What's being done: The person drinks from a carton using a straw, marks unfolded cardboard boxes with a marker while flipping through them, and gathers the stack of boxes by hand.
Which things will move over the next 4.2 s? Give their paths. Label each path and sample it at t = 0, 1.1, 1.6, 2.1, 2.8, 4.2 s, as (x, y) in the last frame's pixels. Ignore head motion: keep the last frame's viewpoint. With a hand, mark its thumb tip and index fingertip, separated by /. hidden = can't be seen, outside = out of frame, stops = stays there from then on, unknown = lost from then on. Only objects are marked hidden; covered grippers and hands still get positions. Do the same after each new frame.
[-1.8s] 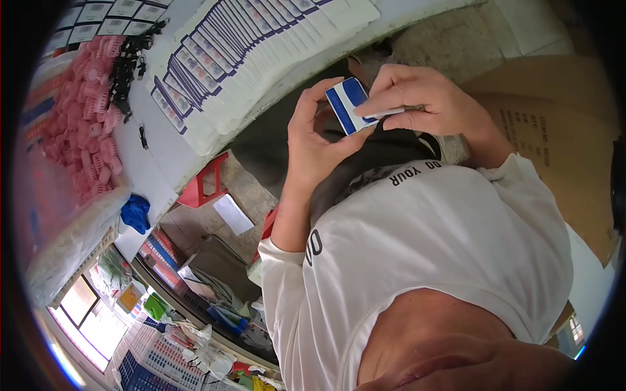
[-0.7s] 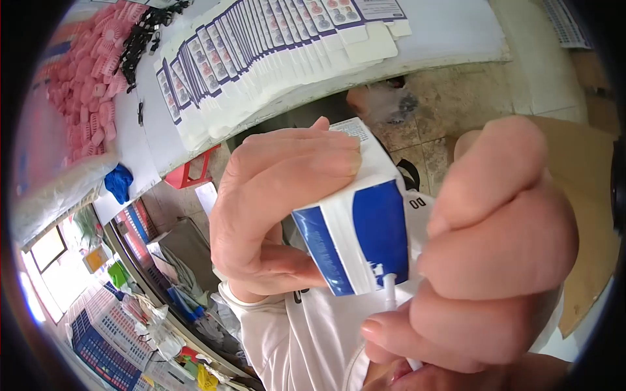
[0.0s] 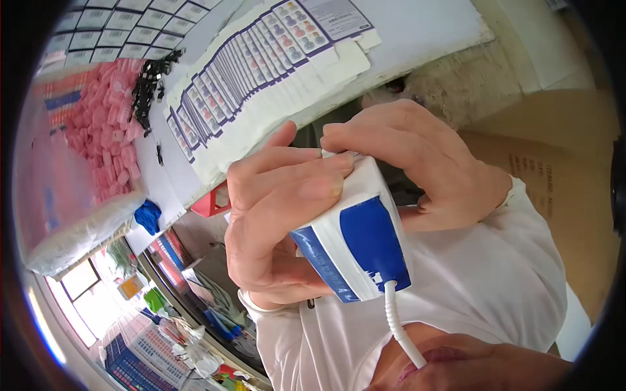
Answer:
blue and white drink carton: (354, 235) (250, 253) (207, 187) (188, 156) (190, 133) outside
white bendy straw: (397, 328) (297, 346) (257, 301) (222, 257) (214, 230) hidden
left hand: (370, 221)/(323, 175) (261, 191)/(259, 192) (307, 201)/(296, 179) (311, 177)/(303, 161) (311, 178)/(306, 168) (306, 184)/(307, 169)
right hand: (362, 220)/(339, 146) (293, 229)/(259, 175) (258, 183)/(222, 124) (236, 165)/(203, 107) (238, 145)/(206, 88) outside

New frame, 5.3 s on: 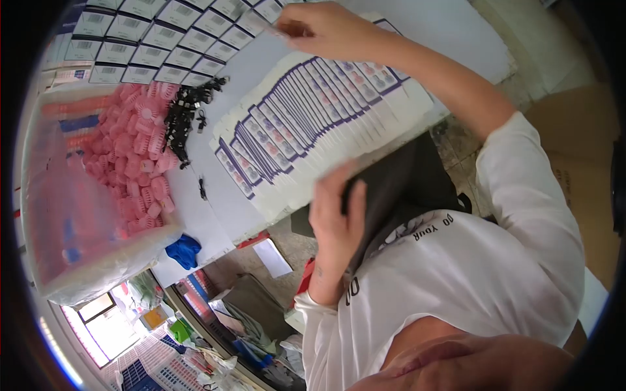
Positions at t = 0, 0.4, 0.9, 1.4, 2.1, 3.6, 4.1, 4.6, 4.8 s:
white marker with black end: (262, 22) (444, 130) (423, 43) (414, 41) (407, 45) (389, 55) (389, 53) (380, 60) (385, 58)
fanned stack of unfolded purple and white boxes: (313, 117) (313, 117) (318, 105) stops
left hand: (355, 185)/(347, 164) (396, 156)/(393, 138) (390, 122)/(391, 99) (388, 109)/(386, 86) (387, 111)/(386, 86) (356, 113)/(353, 95) (357, 117)/(356, 93) (350, 116)/(346, 97) (350, 119)/(349, 96)
right hand: (291, 43)/(285, 33) (406, 150)/(408, 147) (394, 50)/(387, 46) (385, 54)/(383, 50) (381, 59)/(382, 55) (362, 70)/(366, 67) (358, 71)/(361, 66) stops

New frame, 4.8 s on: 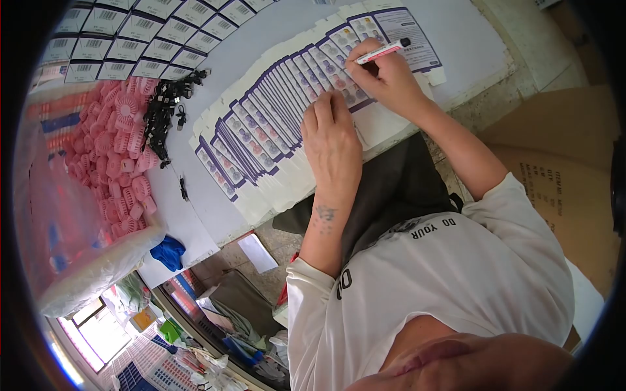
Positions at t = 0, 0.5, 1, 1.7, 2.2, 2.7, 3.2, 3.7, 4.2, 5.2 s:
white marker with black end: (381, 52) (373, 55) (370, 54) (365, 54) (350, 60) (352, 54) (348, 58) (346, 61) (347, 59) (340, 63)
left hand: (341, 116)/(340, 92) (335, 116)/(331, 94) (337, 122)/(333, 92) (325, 125)/(326, 97) (313, 126)/(310, 102) (312, 129)/(316, 101) (310, 129)/(319, 100) (307, 130)/(304, 103) (308, 133)/(311, 103) (303, 133)/(301, 106)
right hand: (350, 68)/(352, 64) (343, 71)/(347, 68) (337, 71)/(342, 68) (333, 74)/(338, 70) (324, 80)/(328, 73) (325, 76)/(327, 71) (318, 79)/(321, 75) (318, 82)/(322, 76) (317, 80)/(322, 75) (313, 83)/(318, 80)

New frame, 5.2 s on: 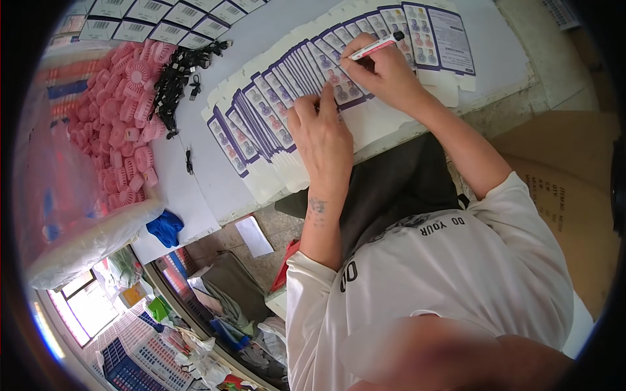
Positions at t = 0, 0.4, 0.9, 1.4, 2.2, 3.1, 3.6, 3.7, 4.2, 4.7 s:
blue and white drink carton: hidden hidden hidden hidden hidden outside outside (385, 20) (405, 233) (409, 230)
white bendy straw: hidden hidden hidden hidden hidden hidden outside (429, 97) (449, 323) (449, 316)
white marker with black end: (374, 48) (370, 49) (366, 51) (368, 50) (371, 52) outside (431, 0) (468, 68) (465, 173) (459, 179)
fanned stack of unfolded purple and white boxes: (318, 85) (319, 84) (318, 84) (318, 83) (319, 82) (347, 73) stops
left hand: (327, 113)/(330, 85) (329, 115)/(344, 84) (325, 116)/(324, 89) (327, 115)/(344, 88) (320, 116)/(321, 87) (337, 111)/(350, 85) stops
right hand: (344, 64)/(349, 62) (342, 67)/(346, 63) (339, 68)/(344, 65) (338, 69)/(341, 65) (340, 69)/(342, 64) outside (383, 9)/outside (410, 94)/outside (430, 234)/(406, 155) (422, 227)/(417, 160)

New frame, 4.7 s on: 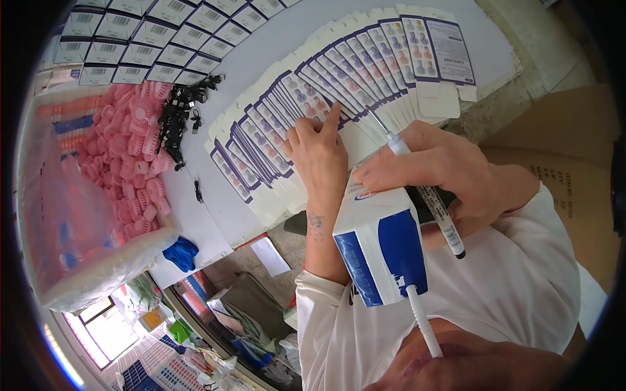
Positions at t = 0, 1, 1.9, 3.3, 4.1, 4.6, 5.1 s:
blue and white drink carton: (380, 244) (379, 243) (379, 244) (378, 226) (344, 93) (293, 21) (293, 32)
white bendy straw: (424, 323) (422, 321) (423, 322) (418, 307) (430, 142) hidden hidden
white marker with black end: (426, 192) (424, 190) (423, 191) (422, 181) (328, 41) (303, 14) (378, 57)
fanned stack of unfolded purple and white boxes: (331, 96) (331, 96) (331, 96) (331, 96) (331, 96) (321, 103) (316, 108)
right hand: (399, 239)/(375, 181) (398, 239)/(372, 181) (397, 240)/(373, 181) (394, 227)/(368, 166) (364, 147)/(339, 58) (283, 19)/outside (335, 63)/(327, 53)

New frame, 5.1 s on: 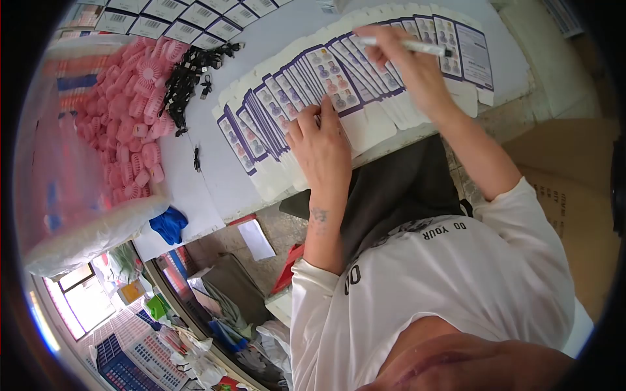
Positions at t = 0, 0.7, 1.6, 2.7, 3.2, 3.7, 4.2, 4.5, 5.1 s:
white marker with black end: (411, 46) (385, 53) (374, 57) (369, 71) (379, 65) (379, 59) (376, 61) (370, 64) (366, 69)
left hand: (330, 119)/(329, 95) (340, 121)/(341, 94) (335, 117)/(334, 92) (337, 117)/(342, 93) (336, 117)/(342, 91) (334, 118)/(335, 92) (334, 117)/(333, 93) (335, 117)/(335, 94) (327, 120)/(320, 101)
right hand: (370, 44)/(361, 34) (354, 65)/(356, 62) (344, 72)/(345, 69) (338, 82)/(336, 77) (346, 74)/(345, 72) (348, 69)/(351, 69) (348, 72)/(350, 69) (341, 77)/(341, 75) (338, 81)/(338, 77)

